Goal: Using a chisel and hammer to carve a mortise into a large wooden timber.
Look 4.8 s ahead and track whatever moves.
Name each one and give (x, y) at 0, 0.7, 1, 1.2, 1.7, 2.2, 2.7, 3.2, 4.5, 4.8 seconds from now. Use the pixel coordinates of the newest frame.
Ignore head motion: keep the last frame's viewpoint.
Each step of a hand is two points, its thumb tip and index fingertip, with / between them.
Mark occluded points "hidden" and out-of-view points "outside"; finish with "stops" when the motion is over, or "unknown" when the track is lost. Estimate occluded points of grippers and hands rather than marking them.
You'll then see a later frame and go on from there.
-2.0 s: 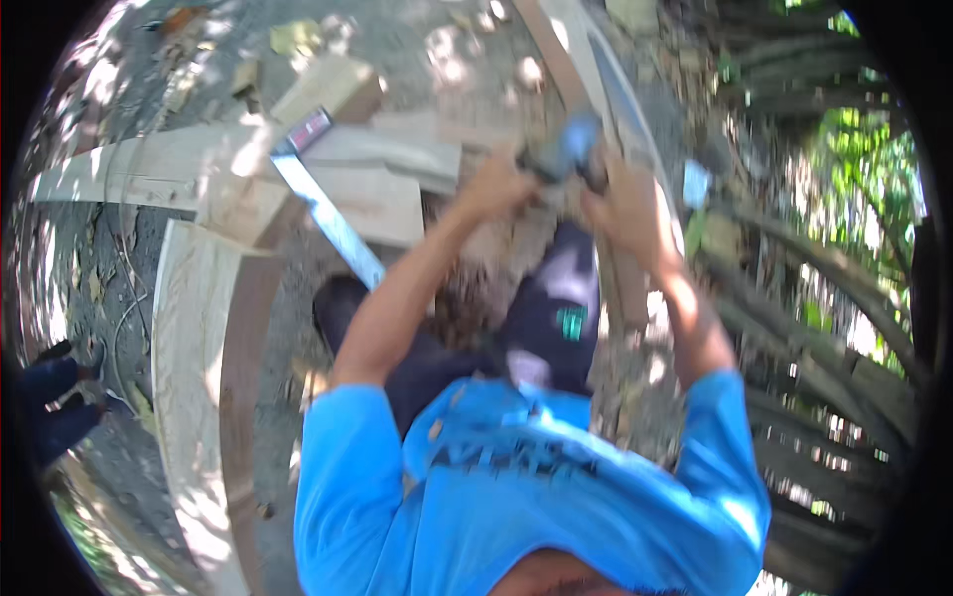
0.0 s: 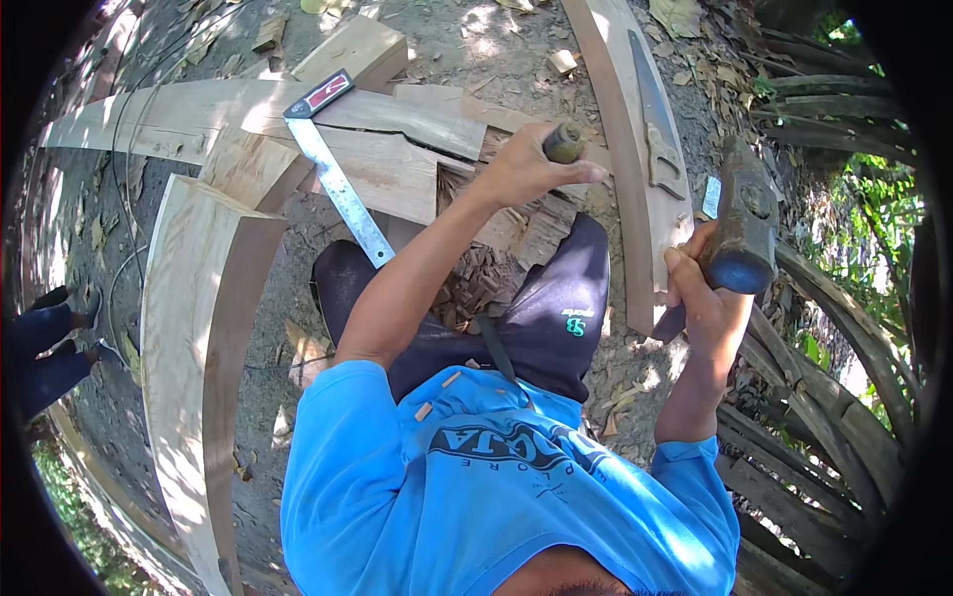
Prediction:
wood chisel with greenish handle: (557, 149) (569, 174) (518, 159) (459, 157) (582, 287) (588, 258) (578, 263) (575, 257) (584, 194) (570, 225)
short sledge hammer with wooden handle: (727, 246) (684, 173) (606, 178) (634, 251) (657, 312) (655, 317) (671, 313) (744, 367) hidden (677, 241)
left hand: (600, 176)/(574, 165) (600, 199)/(603, 172) (543, 172)/(535, 158) (471, 130)/(456, 129) (635, 319)/(620, 297) (626, 287)/(622, 269) (633, 284)/(607, 276) (627, 277)/(606, 269) (639, 190)/(621, 171) (618, 232)/(606, 219)
right hand: (674, 257)/(690, 250) (629, 195)/(641, 161) (599, 214)/(612, 192) (608, 264)/(615, 261) (635, 313)/(641, 316) (634, 314)/(642, 317) (647, 320)/(649, 326) (697, 331)/(709, 333) unknown

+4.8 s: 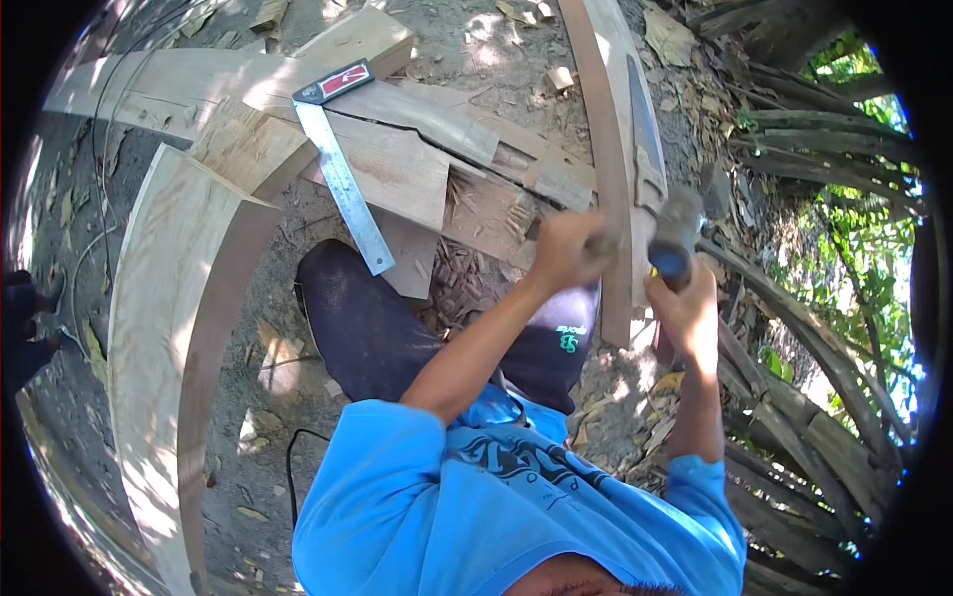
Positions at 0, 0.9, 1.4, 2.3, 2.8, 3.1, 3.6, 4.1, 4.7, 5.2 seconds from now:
wood chisel with greenish handle: (572, 238) (597, 207) (561, 265) (583, 207) (570, 208) (574, 207) (563, 222) (566, 165) (573, 204) (558, 208)
short sledge hammer with wooden handle: (675, 261) (665, 289) (661, 303) (720, 309) (643, 233) (807, 267) (714, 238) (710, 293) (809, 329) (628, 201)
left hand: (617, 248)/(608, 236) (643, 201)/(628, 184) (601, 284)/(589, 276) (640, 217)/(628, 197) (628, 217)/(614, 196) (629, 217)/(615, 198) (610, 240)/(596, 225) (617, 152)/(604, 134) (628, 212)/(614, 192) (612, 209)/(598, 186)

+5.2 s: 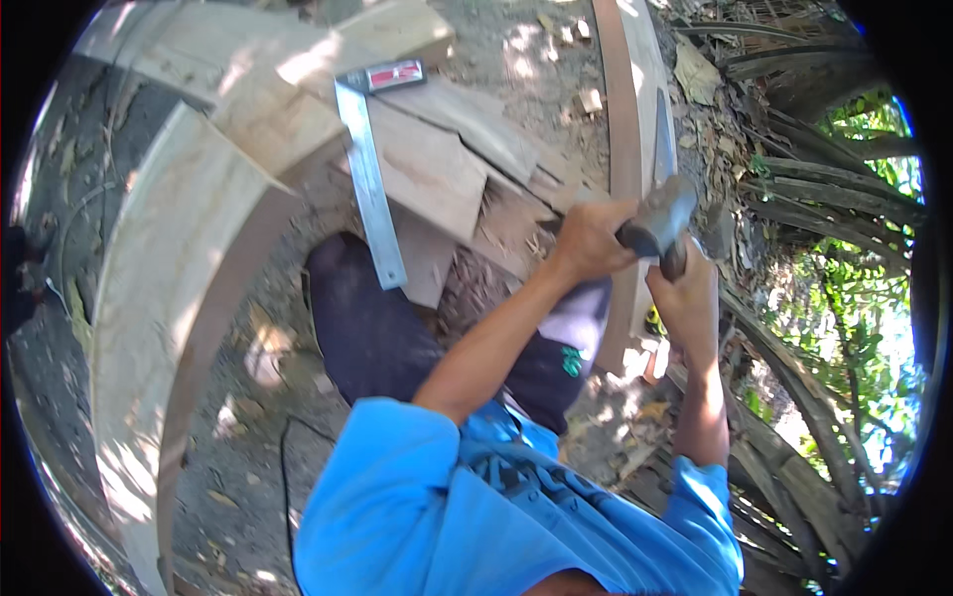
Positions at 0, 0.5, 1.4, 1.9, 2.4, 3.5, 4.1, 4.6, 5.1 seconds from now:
wood chisel with greenish handle: (593, 232) (554, 188) (618, 247) (600, 237) (494, 164) (612, 281) (603, 268) (593, 271) (612, 251)
short sledge hammer with wooden handle: (664, 238) (707, 315) (764, 361) (746, 344) (727, 327) (706, 364) (819, 410) (660, 295) hidden
left hand: (645, 242)/(636, 218) (600, 190)/(584, 188) (669, 271)/(663, 248) (654, 253)/(644, 233) (521, 146)/(509, 148) (670, 296)/(652, 287) (664, 274)/(647, 266) (648, 276)/(635, 264) (666, 264)/(656, 244)
right hand: (649, 262)/(658, 253) (673, 318)/(677, 325) (725, 347)/(743, 353) unknown

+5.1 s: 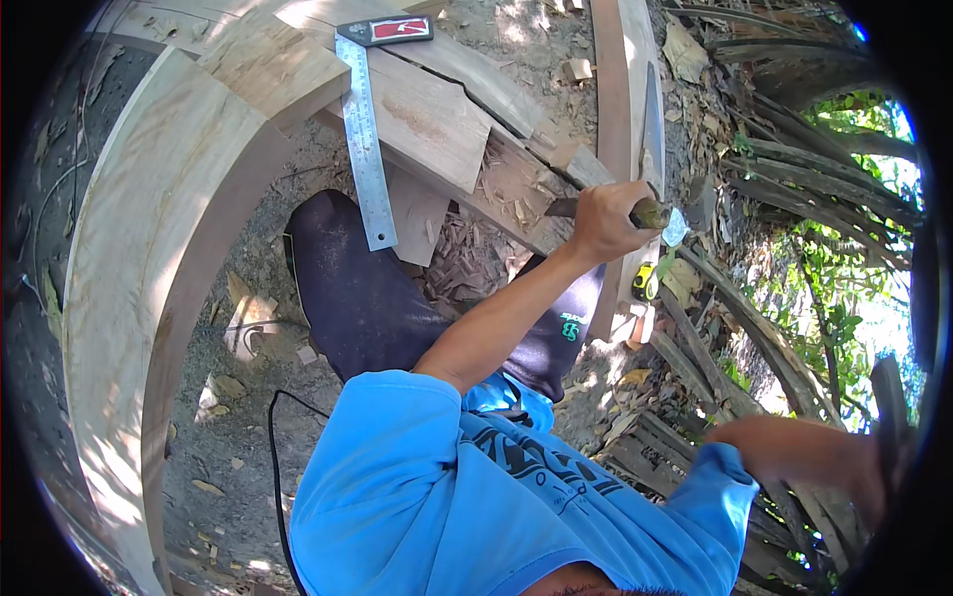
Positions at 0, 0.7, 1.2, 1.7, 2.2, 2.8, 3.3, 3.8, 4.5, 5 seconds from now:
wood chisel with greenish handle: (605, 212) (569, 279) (543, 216) (564, 220) (528, 251) (507, 260) (503, 259) (503, 256) (493, 248) (509, 260)
short sledge hammer with wooden handle: (893, 440) (633, 320) (671, 276) (677, 292) (634, 407) (486, 385) (473, 368) (453, 391) (481, 381) (444, 424)
left hand: (657, 225)/(647, 205) (589, 315)/(590, 297) (562, 249)/(536, 237) (571, 247)/(546, 228) (540, 291)/(539, 268) (515, 299)/(512, 281) (505, 299)/(510, 285) (507, 291)/(508, 275) (478, 300)/(483, 294) (500, 303)/(504, 293)
right hand: (858, 387)/(858, 387) (609, 328)/(616, 331) (644, 290)/(653, 289) (653, 293)/(658, 295) (603, 395)/(617, 392) (479, 393)/(492, 381) (484, 380)/(486, 370) (462, 399)/(465, 388) (494, 391)/(500, 385) (460, 401)/(462, 387)

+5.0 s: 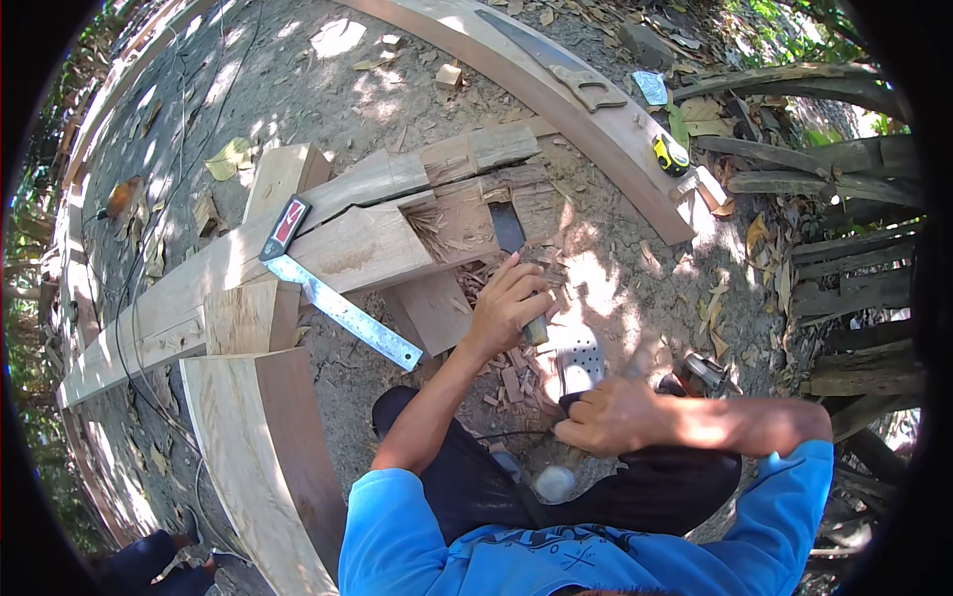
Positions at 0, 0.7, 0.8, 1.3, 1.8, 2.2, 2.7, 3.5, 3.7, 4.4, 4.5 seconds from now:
wood chisel with greenish handle: (521, 274) (523, 326) (526, 362) (516, 323) (514, 281) (512, 280) (517, 277) (511, 274) stops
short sledge hammer with wooden handle: (578, 447) (615, 362) (630, 354) (585, 362) (595, 365) (591, 393) (593, 426) (562, 333) (578, 401) (597, 408) (609, 444)
left hand: (549, 311)/(542, 301) (562, 348)/(554, 339) (579, 372)/(555, 358) (576, 326)/(551, 311) (551, 325)/(546, 314) (542, 324)/(542, 313) (546, 315)/(545, 306) (543, 306)/(543, 297) (540, 301)/(536, 291) (538, 314)/(540, 308) (541, 314)/(543, 307)
right hand: (578, 417)/(571, 405) (619, 373)/(619, 357) (622, 370)/(626, 353) (582, 376)/(586, 363) (588, 373)/(589, 365) (591, 394)/(587, 378) (594, 391)/(590, 380) (581, 377)/(586, 367) (578, 379)/(577, 365) (594, 398)/(602, 384) (596, 415)/(612, 402)

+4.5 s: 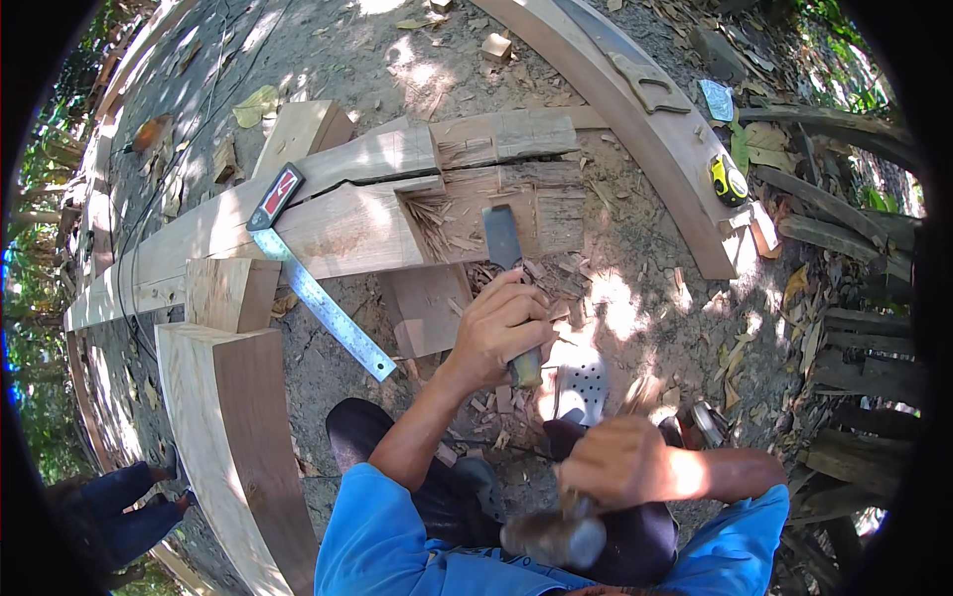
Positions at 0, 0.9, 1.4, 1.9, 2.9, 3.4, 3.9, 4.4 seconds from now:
wood chisel with greenish handle: (511, 294) (529, 298) (531, 289) (533, 281) (455, 276) (519, 110) (527, 100) (520, 122)
short sledge hammer with wooden handle: (575, 514) (580, 442) (570, 386) (574, 491) (592, 377) (602, 375) (631, 316) (673, 201)
left hand: (542, 346)/(546, 338) (543, 355)/(549, 345) (547, 344)/(548, 329) (551, 335)/(558, 326) (520, 262)/(498, 255) (571, 102)/(550, 101) (579, 98)/(556, 93) (573, 115)/(552, 121)
right hand: (572, 477)/(592, 472) (586, 435)/(583, 415) (572, 406)/(573, 390) (574, 464)/(576, 454) (588, 404)/(597, 391) (595, 390)/(599, 386) unknown

